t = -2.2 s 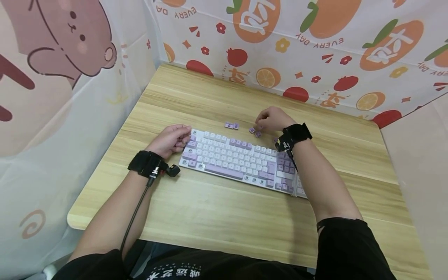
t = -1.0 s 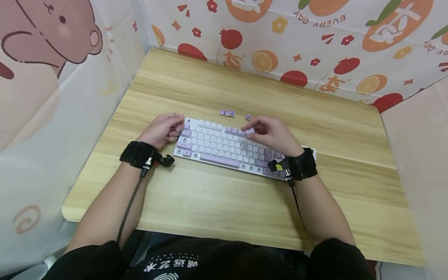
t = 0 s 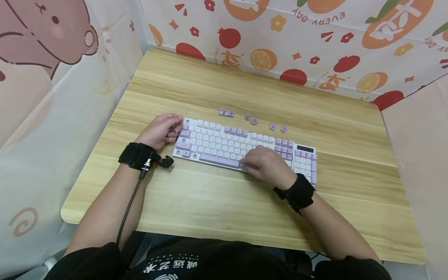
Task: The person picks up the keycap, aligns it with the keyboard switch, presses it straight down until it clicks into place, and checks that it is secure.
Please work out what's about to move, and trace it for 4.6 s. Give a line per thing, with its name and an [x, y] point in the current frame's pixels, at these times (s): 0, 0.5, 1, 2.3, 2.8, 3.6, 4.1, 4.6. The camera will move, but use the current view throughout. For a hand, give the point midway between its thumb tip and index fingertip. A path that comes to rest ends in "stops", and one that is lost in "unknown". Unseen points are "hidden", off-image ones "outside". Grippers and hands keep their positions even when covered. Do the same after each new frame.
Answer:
left hand: [170, 120] [170, 120] [170, 120] [232, 165] stops
right hand: [229, 167] [231, 169] [229, 170] [232, 167] [231, 168] [233, 167] [234, 163] [238, 164]

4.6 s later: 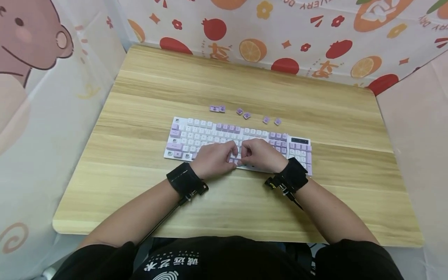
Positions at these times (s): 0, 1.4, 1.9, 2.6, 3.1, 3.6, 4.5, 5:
small purple keycap: [246, 115] hidden [248, 105] [247, 130] [255, 159] [247, 163] stops
right hand: [230, 161] [232, 118] [228, 110] [232, 131] [238, 161] [234, 167] [231, 167] [235, 163]

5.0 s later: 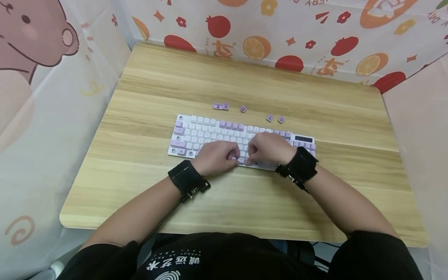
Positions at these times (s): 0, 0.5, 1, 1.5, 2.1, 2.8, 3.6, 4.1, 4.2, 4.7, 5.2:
small purple keycap: [270, 117] [270, 117] [270, 117] [270, 117] [266, 112] [259, 119] [264, 150] [259, 160] stops
right hand: [239, 161] [240, 157] [244, 150] [260, 115] [250, 116] [247, 117] [249, 153] [247, 163] [244, 165] [242, 165] [246, 164]

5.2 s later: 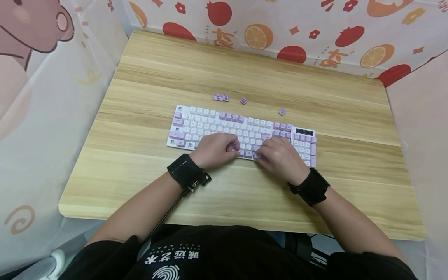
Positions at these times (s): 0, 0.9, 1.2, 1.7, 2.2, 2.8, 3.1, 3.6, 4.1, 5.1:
small purple keycap: [282, 112] [282, 112] [282, 112] [282, 112] [282, 112] [282, 112] [282, 112] hidden hidden [258, 113]
right hand: [245, 157] [248, 156] [249, 154] [250, 155] [250, 155] [250, 156] [251, 156] [265, 112] [266, 119] [243, 116]

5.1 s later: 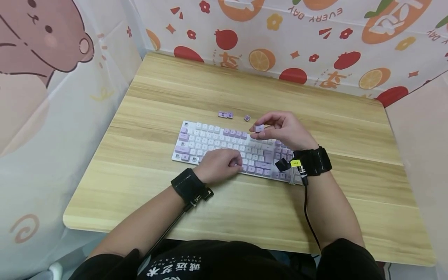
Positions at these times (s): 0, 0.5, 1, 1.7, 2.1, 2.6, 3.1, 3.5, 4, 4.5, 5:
small purple keycap: [260, 128] [242, 145] [235, 151] [217, 150] [212, 158] [207, 163] [170, 155] stops
left hand: [230, 169] [227, 172] [194, 149] [169, 158] [185, 156] [197, 164] [158, 156] [159, 154] [160, 156] [159, 154] [157, 152]
right hand: [246, 130] [231, 146] [223, 153] [205, 152] [200, 160] [197, 166] [207, 161] stops

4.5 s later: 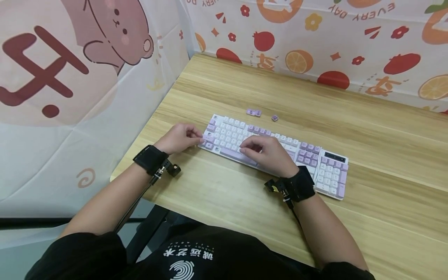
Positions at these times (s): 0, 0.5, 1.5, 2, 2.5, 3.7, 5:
right hand: [229, 151] [228, 152] [226, 155] [226, 155] [224, 157] [236, 142] [259, 122]

